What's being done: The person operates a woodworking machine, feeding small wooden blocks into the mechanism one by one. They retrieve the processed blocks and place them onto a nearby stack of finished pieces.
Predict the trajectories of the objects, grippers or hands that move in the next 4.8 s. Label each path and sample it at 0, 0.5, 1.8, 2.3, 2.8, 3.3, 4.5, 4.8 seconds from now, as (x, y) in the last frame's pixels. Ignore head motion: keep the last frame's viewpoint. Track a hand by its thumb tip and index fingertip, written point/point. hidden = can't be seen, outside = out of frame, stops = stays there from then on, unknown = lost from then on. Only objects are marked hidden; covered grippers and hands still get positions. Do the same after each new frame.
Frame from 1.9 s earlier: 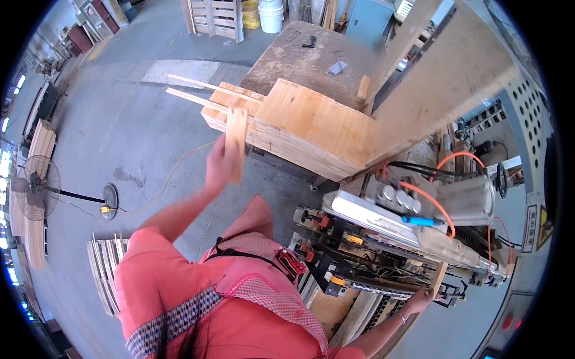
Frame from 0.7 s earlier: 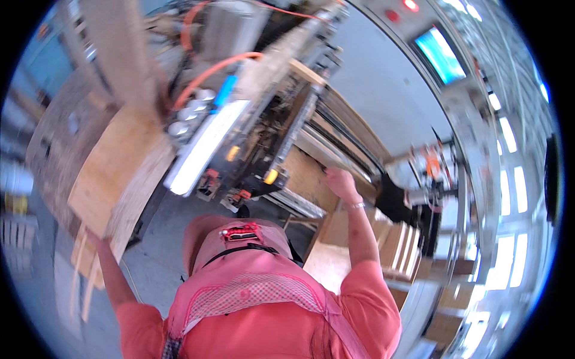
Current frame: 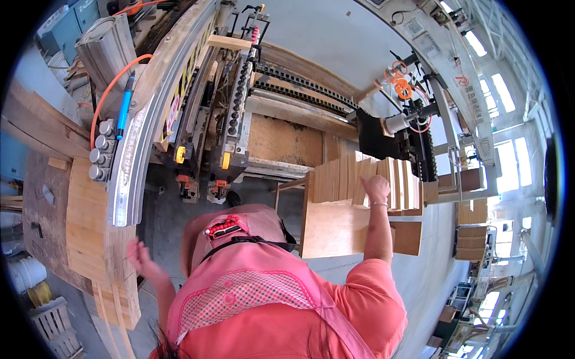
small rectangular wooden block: (229, 42) (229, 42) (230, 113) (228, 134) stops
small rectangular wooden block: (371, 178) (341, 132) (236, 81) (221, 47) stops
left hand: (141, 248)/(134, 240) (192, 207)/(188, 195) (243, 102)/(235, 97) (240, 127)/(232, 121) (237, 129)/(223, 120) stops
right hand: (362, 178)/(374, 182) (342, 144)/(348, 139) (255, 88)/(252, 81) (230, 55)/(233, 48) (228, 54)/(234, 48) (226, 53)/(232, 49) (226, 52)/(228, 49) (223, 53)/(228, 50)

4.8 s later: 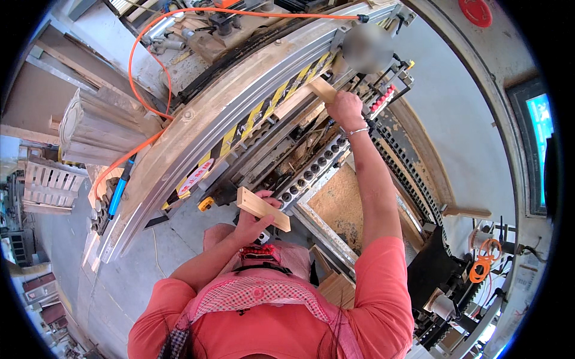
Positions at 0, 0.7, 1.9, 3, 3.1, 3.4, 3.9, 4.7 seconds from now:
left hand: (273, 218)/(269, 193) (264, 207)/(267, 188) (273, 214)/(278, 213) (272, 214)/(275, 209) (272, 214)/(275, 209) (272, 214)/(274, 209) stops

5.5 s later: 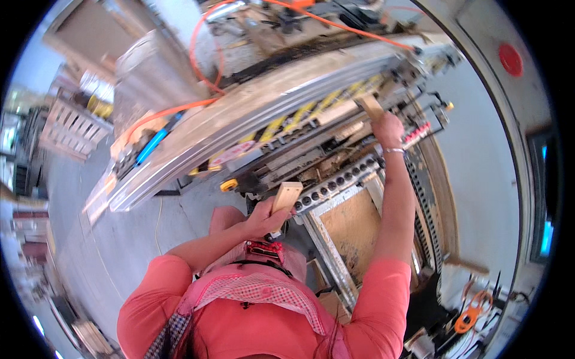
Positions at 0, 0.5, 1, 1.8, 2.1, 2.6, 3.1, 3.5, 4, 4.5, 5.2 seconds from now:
small rectangular wooden block: (283, 206) (169, 223) (134, 167) (133, 172) hidden hidden hidden hidden hidden hidden hidden
small rectangular wooden block: (374, 111) (381, 118) (376, 122) (376, 122) (376, 122) (376, 122) (376, 122) (376, 122) (382, 122) (321, 186) (300, 203)
small rectangular wooden block: hidden hidden hidden hidden hidden (334, 348) (379, 260) (386, 120) (390, 122) (350, 161) (379, 119)
left hand: (287, 212)/(291, 205) (165, 223)/(165, 217) (128, 165)/(132, 165) (132, 158)/(138, 155) (110, 166)/(109, 160) (178, 205)/(182, 194) (231, 224)/(238, 219) (273, 232)/(281, 228) (291, 218)/(297, 213) (326, 197)/(331, 185) (303, 216)/(308, 205)
right hand: (375, 122)/(384, 123) (381, 122)/(395, 112) (348, 202)/(355, 197) (323, 259)/(328, 257) (346, 311)/(352, 313) (330, 344)/(333, 355) (370, 269)/(381, 269) (392, 135)/(397, 135) (389, 141)/(398, 135) (354, 188)/(362, 175) (377, 131)/(391, 129)

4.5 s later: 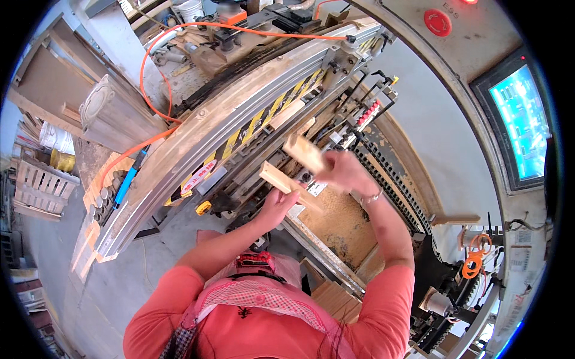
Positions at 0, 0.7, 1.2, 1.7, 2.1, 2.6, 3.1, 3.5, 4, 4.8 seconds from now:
small rectangular wooden block: (287, 186) (273, 207) (272, 207) (271, 206) (270, 203) (268, 205) (269, 196) (271, 209) (270, 206) (277, 204)
small rectangular wooden block: (309, 156) (327, 109) (324, 106) (322, 104) (322, 103) (322, 104) (324, 104) (330, 107) (330, 107) (324, 105)
left hand: (296, 195)/(298, 183) (280, 219)/(281, 207) (279, 219)/(280, 206) (280, 219)/(279, 207) (276, 216)/(280, 203) (276, 209)/(278, 206) (276, 211)/(274, 197) (283, 218)/(281, 207) (281, 216)/(283, 207) (277, 217)/(277, 206)
right hand: (319, 179)/(324, 165) (328, 121)/(340, 116) (324, 117)/(337, 113) (321, 115)/(333, 112) (322, 114)/(333, 111) (323, 113)/(333, 109) (324, 114)/(334, 108) (329, 116)/(339, 110) (332, 117)/(339, 110) (325, 116)/(335, 107)

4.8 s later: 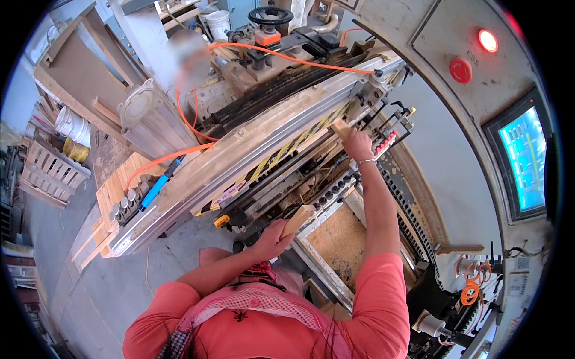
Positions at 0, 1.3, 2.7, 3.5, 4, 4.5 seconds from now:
small rectangular wooden block: (295, 223) (292, 225) (297, 227) (108, 254) (122, 209) hidden
small rectangular wooden block: (344, 132) (339, 134) (338, 133) (340, 141) stops
left hand: (292, 236)/(293, 226) (292, 235)/(293, 227) (295, 239)/(296, 228) (110, 256)/(108, 250) (117, 207)/(119, 207) (128, 203)/(130, 200)
right hand: (344, 142)/(354, 135) (343, 146)/(350, 140) (341, 143)/(347, 140) (346, 142)/(360, 130) (336, 231)/(341, 230) (327, 270)/(333, 269)

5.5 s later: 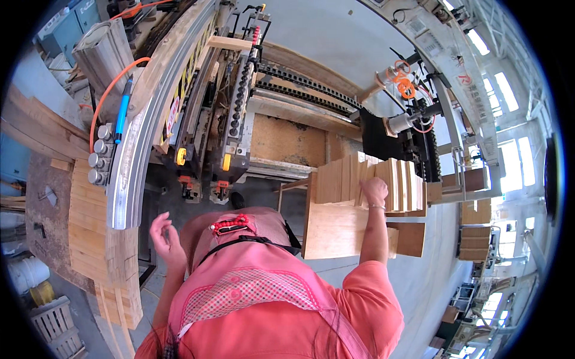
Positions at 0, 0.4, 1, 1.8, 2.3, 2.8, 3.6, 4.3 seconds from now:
small rectangular wooden block: (230, 43) (230, 43) (230, 43) (234, 107) (223, 125) (225, 121) stops
small rectangular wooden block: (367, 180) (329, 120) (220, 44) (237, 77) (221, 48) stops
left hand: (171, 227)/(164, 216) (214, 188)/(215, 181) (231, 151)/(231, 146) (233, 101)/(237, 100) (223, 119)/(226, 120) stops
right hand: (361, 181)/(372, 184) (328, 126)/(336, 123) (229, 52)/(231, 44) (251, 92)/(248, 84) (231, 58)/(233, 49) (228, 55)/(235, 49) (227, 55)/(233, 49) (224, 53)/(229, 49)

